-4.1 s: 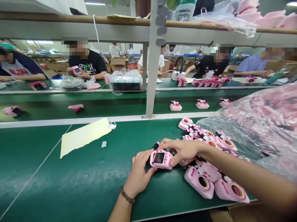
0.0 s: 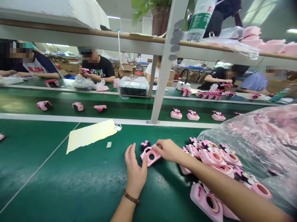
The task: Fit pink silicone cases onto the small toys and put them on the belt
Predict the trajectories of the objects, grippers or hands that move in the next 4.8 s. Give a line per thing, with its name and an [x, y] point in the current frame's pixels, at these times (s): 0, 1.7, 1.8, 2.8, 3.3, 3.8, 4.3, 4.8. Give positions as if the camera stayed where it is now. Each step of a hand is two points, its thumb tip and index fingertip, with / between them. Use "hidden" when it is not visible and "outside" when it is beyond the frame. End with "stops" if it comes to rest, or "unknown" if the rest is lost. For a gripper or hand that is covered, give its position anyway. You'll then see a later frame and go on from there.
pink silicone mouse case: [151, 155] hidden [162, 165] [160, 169] [160, 171] [161, 172] [163, 168] [165, 164]
small pink toy camera: [100, 108] [120, 112] [128, 119] [166, 171] [164, 169] [166, 170] [164, 169] [162, 168]
right hand: [154, 149]/[155, 150] [125, 119]/[121, 113] [134, 126]/[129, 117] [168, 178]/[164, 165] [167, 174]/[164, 163] [169, 174]/[170, 169] [167, 176]/[161, 161] [164, 168]/[164, 162]

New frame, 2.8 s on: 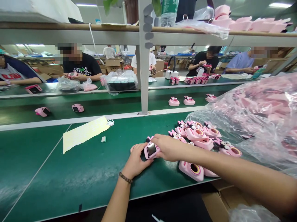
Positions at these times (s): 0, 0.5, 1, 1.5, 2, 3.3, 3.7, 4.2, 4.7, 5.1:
pink silicone mouse case: [148, 150] [148, 151] [148, 152] [149, 148] [149, 144] [158, 107] [157, 101] [166, 102] stops
pink silicone mouse case: hidden hidden hidden [177, 142] [177, 142] [177, 142] [177, 142] [175, 143] [177, 144] [156, 145]
left hand: [152, 160]/[149, 145] [153, 159]/[150, 145] [154, 160]/[151, 145] [153, 159]/[149, 144] [154, 158]/[146, 139] [145, 148]/[143, 142] [145, 147]/[143, 141] [147, 148]/[146, 143] [149, 149]/[148, 145] [154, 156]/[146, 139]
right hand: [156, 156]/[153, 146] [155, 153]/[152, 146] [156, 152]/[158, 149] [155, 155]/[150, 144] [153, 149]/[153, 144] [154, 107]/[156, 108] [153, 102]/[164, 99] [182, 160]/[170, 141] [176, 145]/[167, 138] [170, 159]/[165, 149]

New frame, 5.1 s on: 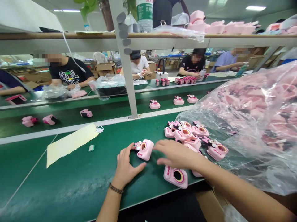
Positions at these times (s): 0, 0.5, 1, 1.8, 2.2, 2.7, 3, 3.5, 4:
pink silicone mouse case: [145, 150] [141, 151] [141, 155] [147, 145] [151, 148] [149, 146] [148, 145] [137, 150] [135, 149]
small pink toy camera: [86, 113] [86, 113] [86, 113] [86, 113] [86, 113] [77, 108] [80, 108] [134, 151] [131, 150]
pink silicone mouse case: [175, 176] [170, 168] [163, 168] hidden hidden hidden hidden [170, 169] [170, 169]
left hand: [143, 162]/[134, 145] [135, 158]/[134, 146] [142, 163]/[136, 151] [146, 154]/[144, 135] [149, 147]/[151, 143] [149, 146]/[151, 143] [148, 154]/[145, 139] [139, 162]/[138, 146] [139, 163]/[139, 145]
right hand: [157, 165]/[152, 154] [166, 173]/[164, 174] [159, 172]/[158, 172] [123, 127]/[117, 121] [101, 117]/[93, 105] [98, 118]/[92, 110] [111, 123]/[105, 111] [144, 162]/[137, 152] [142, 159]/[135, 148]

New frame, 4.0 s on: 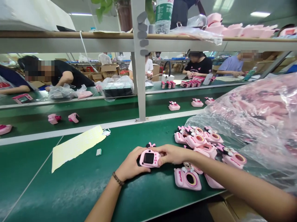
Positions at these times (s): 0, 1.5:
left hand: [153, 172]/[152, 151] [157, 163]/[147, 147]
right hand: [157, 167]/[147, 154] [157, 156]/[157, 150]

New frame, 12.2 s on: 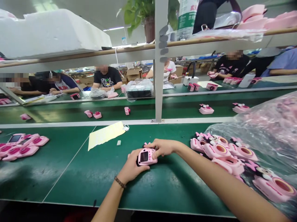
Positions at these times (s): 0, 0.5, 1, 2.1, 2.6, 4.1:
pink silicone mouse case: [144, 155] [155, 157] [159, 156] [173, 110] [175, 108] hidden
small pink toy camera: [147, 157] [152, 160] [157, 159] hidden hidden hidden
left hand: [149, 169]/[147, 151] [157, 169]/[151, 150] [157, 168]/[155, 149] [188, 176]/[187, 173] [184, 157]/[183, 160] unknown

